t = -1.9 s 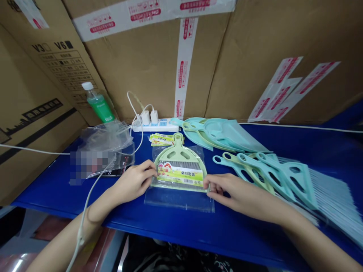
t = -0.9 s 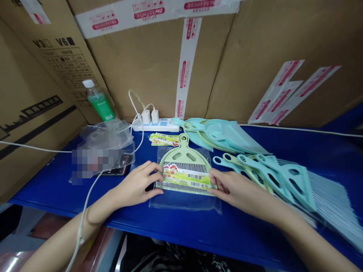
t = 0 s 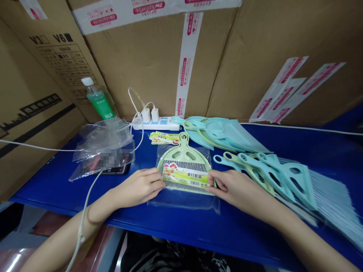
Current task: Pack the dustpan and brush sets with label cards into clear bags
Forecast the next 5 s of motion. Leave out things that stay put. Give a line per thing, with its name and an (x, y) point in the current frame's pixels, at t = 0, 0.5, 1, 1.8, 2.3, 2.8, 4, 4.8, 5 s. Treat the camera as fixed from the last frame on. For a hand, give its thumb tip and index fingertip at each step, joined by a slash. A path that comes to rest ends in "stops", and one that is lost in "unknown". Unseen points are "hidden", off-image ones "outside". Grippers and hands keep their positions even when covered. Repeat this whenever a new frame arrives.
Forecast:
left hand: (163, 188)/(164, 190) (158, 189)/(163, 192) (158, 190)/(160, 195) (161, 176)/(157, 181) (158, 177)/(153, 184) (154, 173)/(160, 171) (163, 176)/(179, 175) (146, 166)/(154, 174) (148, 168)/(153, 175)
right hand: (211, 186)/(214, 189) (206, 188)/(210, 187) (209, 220)/(205, 195) (202, 180)/(209, 191) (205, 183)/(212, 190) (210, 182)/(207, 183) (190, 186)/(182, 177) (203, 178)/(207, 186) (203, 178)/(209, 187)

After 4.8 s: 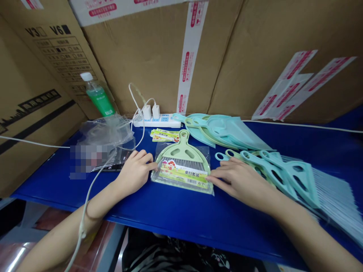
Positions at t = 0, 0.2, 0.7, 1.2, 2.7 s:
left hand: (147, 164)/(155, 171) (149, 165)/(154, 172) (152, 169)/(155, 175) (161, 183)/(175, 182) (152, 176)/(164, 177)
right hand: (206, 175)/(209, 183) (205, 175)/(211, 184) (205, 175)/(214, 186) (198, 183)/(192, 183) (206, 170)/(208, 173)

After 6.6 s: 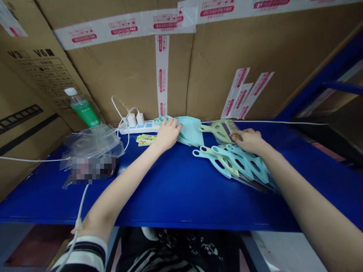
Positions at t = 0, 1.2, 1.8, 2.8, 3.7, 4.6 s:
light blue dustpan: (189, 129) (187, 129) (183, 127) (167, 169) (171, 185) (171, 184)
light blue hand brush: (255, 162) (253, 161) (237, 154) (200, 153) (174, 173) (174, 182)
left hand: (175, 129)/(180, 127) (182, 139)/(184, 140) (181, 140)/(180, 142) (170, 193)/(176, 192) (171, 206)/(178, 207) (147, 164)/(152, 167)

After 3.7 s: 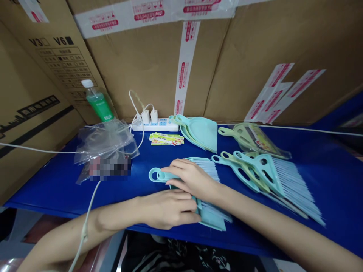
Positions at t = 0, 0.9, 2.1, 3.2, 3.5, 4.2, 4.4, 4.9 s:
light blue dustpan: (193, 195) (194, 196) (192, 194) (193, 194) (192, 194) (187, 190) stops
light blue hand brush: (194, 180) (194, 190) (190, 190) (191, 190) (190, 190) (183, 185) stops
left hand: (190, 217)/(196, 219) (163, 167)/(168, 170) (169, 174)/(171, 178) (168, 175)/(170, 179) (168, 176)/(169, 178) (162, 174)/(165, 177) stops
right hand: (165, 183)/(160, 173) (189, 188)/(177, 169) (182, 205)/(171, 170) (183, 208)/(170, 171) (183, 207)/(170, 171) (192, 197)/(180, 169) (188, 197)/(179, 170) (191, 179)/(186, 174)

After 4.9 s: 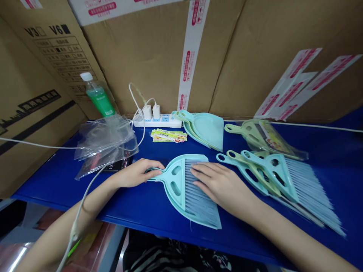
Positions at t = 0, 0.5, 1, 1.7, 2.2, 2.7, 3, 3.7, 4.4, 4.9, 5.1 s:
yellow-green label card: hidden hidden hidden hidden (165, 137) (165, 137) (166, 137) (173, 143) (191, 175) (195, 183) (195, 184)
right hand: (193, 178)/(188, 173) (189, 175)/(189, 178) (193, 171)/(193, 177) (205, 169)/(205, 176) (212, 171)/(201, 176) (207, 155)/(196, 159) (191, 140)/(184, 142) (190, 147)/(191, 152) (199, 199)/(201, 208) (191, 196)/(179, 163) (191, 197)/(182, 165)

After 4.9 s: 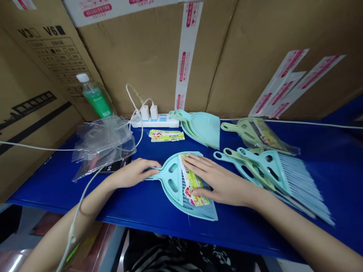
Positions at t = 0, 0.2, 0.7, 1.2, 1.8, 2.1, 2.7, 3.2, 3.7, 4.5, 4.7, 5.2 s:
right hand: (190, 194)/(178, 162) (190, 195)/(180, 164) (199, 167)/(196, 162) (205, 158)/(205, 164) stops

